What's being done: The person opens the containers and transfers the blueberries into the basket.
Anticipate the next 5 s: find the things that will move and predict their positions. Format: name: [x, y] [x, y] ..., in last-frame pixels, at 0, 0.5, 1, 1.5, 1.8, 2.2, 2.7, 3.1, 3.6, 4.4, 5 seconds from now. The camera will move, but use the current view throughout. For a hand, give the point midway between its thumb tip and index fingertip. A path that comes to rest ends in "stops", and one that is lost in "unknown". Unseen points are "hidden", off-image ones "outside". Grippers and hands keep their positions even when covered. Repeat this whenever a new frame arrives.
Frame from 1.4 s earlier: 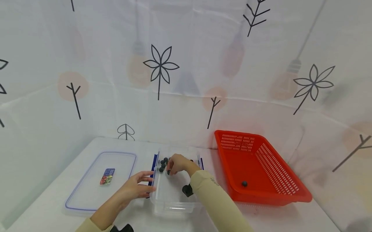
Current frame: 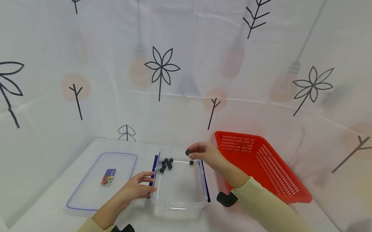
dark blueberry: [188, 153] [210, 148] [226, 147] [241, 146] [248, 145] [249, 146] [248, 160] [241, 167] stops
right hand: [193, 154] [215, 149] [232, 148] [247, 147] [254, 146] [255, 147] [254, 161] [253, 155] [239, 143] [216, 142] [202, 143]

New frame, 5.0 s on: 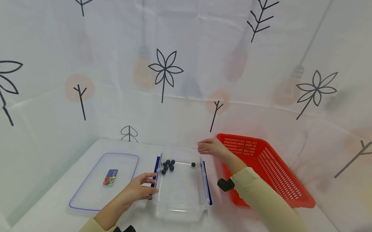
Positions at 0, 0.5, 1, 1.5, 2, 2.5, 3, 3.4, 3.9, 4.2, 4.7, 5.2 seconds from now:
dark blueberry: [193, 164] [193, 164] [193, 164] [186, 165] [179, 167] [177, 170] [173, 157] [171, 160] [182, 161] [195, 165] [221, 159] [243, 154]
right hand: [204, 145] [191, 148] [190, 156] [188, 161] [184, 170] [183, 172] [177, 159] [176, 161] [186, 164] [200, 166] [226, 161] [248, 156]

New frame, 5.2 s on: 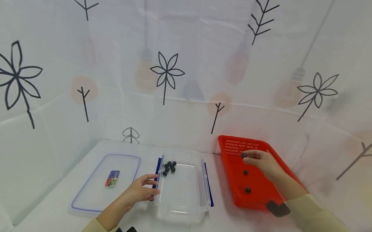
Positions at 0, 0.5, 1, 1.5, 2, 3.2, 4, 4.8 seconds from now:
dark blueberry: [244, 155] [254, 155] [255, 159] [245, 179] stops
right hand: [249, 157] [259, 158] [260, 162] [262, 169] [258, 158] [216, 149] [192, 149] [177, 154]

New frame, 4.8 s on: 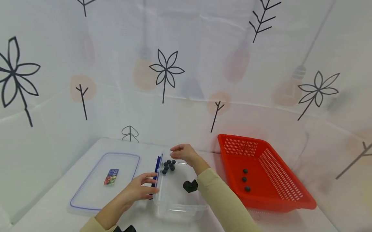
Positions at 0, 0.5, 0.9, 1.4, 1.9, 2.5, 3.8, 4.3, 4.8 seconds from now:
dark blueberry: [173, 168] [173, 168] [172, 168] [171, 169] [172, 153] [182, 142] [229, 143] [245, 150] [254, 158]
right hand: [176, 152] [175, 162] [178, 170] [177, 172] [177, 156] [187, 143] [235, 144] [251, 152] [261, 160]

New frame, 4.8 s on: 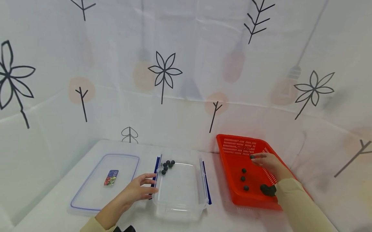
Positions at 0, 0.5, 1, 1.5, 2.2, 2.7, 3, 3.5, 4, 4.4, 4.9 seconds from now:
dark blueberry: [252, 157] [244, 176] stops
right hand: [259, 159] [261, 162] [253, 153] [239, 149] [218, 147] [202, 147] [195, 148] [184, 150] [174, 155] [174, 159] [176, 165]

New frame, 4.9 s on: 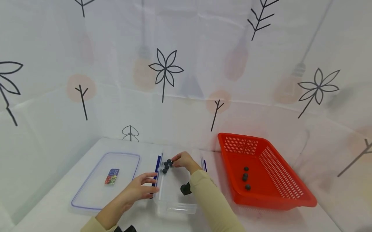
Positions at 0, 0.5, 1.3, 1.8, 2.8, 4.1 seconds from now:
dark blueberry: [171, 165] [171, 165] [169, 161] [170, 149] [198, 142] [248, 149]
right hand: [177, 164] [176, 167] [174, 166] [175, 151] [204, 143] [253, 151]

